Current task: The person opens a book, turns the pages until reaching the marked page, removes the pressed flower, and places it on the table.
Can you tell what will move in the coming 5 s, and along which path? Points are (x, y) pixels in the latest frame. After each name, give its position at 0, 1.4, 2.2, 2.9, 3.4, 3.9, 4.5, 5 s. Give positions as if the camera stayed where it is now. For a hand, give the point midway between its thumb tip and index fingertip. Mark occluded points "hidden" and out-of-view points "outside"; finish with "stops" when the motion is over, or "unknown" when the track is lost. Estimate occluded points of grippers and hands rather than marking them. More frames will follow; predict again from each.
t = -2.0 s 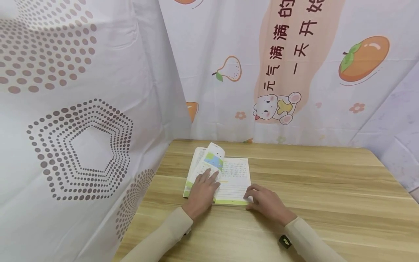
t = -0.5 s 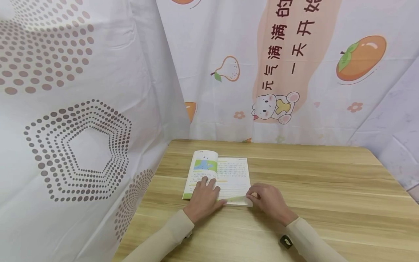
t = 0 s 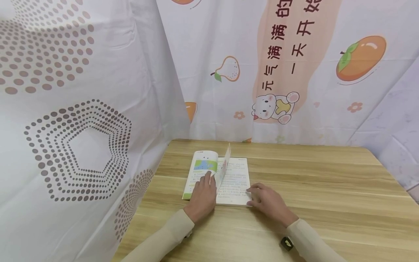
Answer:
left hand: (213, 183) (214, 195) (220, 203) (221, 202) (217, 191) (211, 184) (212, 185) (214, 191)

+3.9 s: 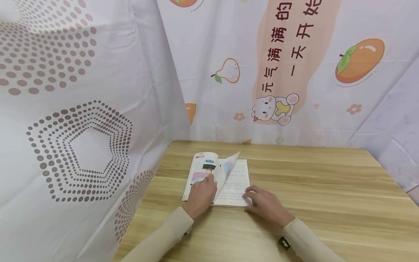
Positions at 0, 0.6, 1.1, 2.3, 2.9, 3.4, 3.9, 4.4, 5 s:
left hand: (211, 185) (212, 186) (214, 192) (221, 201) (218, 195) (212, 187) (214, 185) (212, 193) (221, 202)
right hand: (244, 205) (244, 206) (245, 207) (248, 202) (249, 192) (245, 204) (246, 206) (247, 206) (249, 204)

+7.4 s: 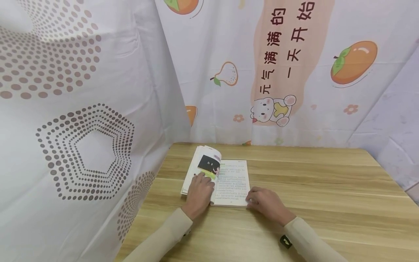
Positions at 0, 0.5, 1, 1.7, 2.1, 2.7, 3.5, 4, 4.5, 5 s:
left hand: (210, 189) (214, 193) (221, 202) (217, 195) (212, 179) (212, 183) (214, 192) (213, 192) (221, 199) (216, 192)
right hand: (247, 206) (248, 204) (248, 201) (248, 191) (246, 199) (244, 205) (245, 207) (247, 205) (248, 200) (247, 191)

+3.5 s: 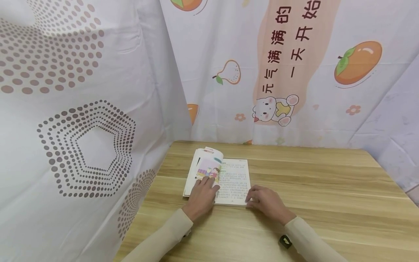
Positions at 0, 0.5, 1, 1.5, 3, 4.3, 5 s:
left hand: (214, 192) (214, 191) (222, 199) (217, 192) (213, 194) (214, 191) (216, 181)
right hand: (246, 206) (247, 205) (249, 200) (248, 191) (247, 206) (247, 190) (246, 199)

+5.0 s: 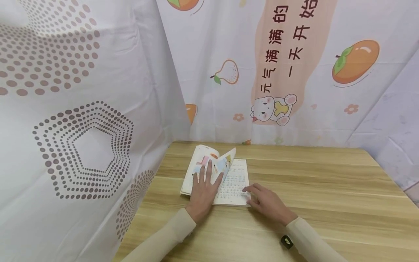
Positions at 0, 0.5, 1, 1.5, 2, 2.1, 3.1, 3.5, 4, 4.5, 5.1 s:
left hand: (215, 181) (213, 182) (209, 190) (213, 193) (218, 199) (219, 201) (209, 177) (209, 180) (213, 188) (218, 196) (219, 201)
right hand: (244, 199) (244, 208) (242, 208) (241, 207) (246, 201) (248, 200) (243, 204) (245, 206) (247, 203) (247, 203) (247, 198)

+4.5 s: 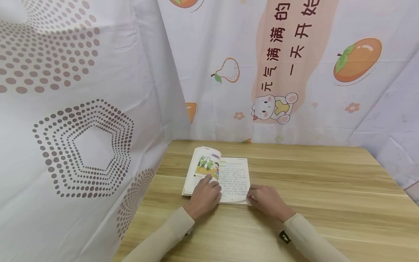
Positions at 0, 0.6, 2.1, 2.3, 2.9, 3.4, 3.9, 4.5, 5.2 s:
left hand: (218, 195) (219, 200) (216, 188) (216, 192) (220, 198) (220, 200) (218, 190) (208, 184) (212, 189)
right hand: (248, 201) (247, 197) (243, 204) (243, 204) (248, 200) (247, 196) (247, 191) (245, 203) (245, 204)

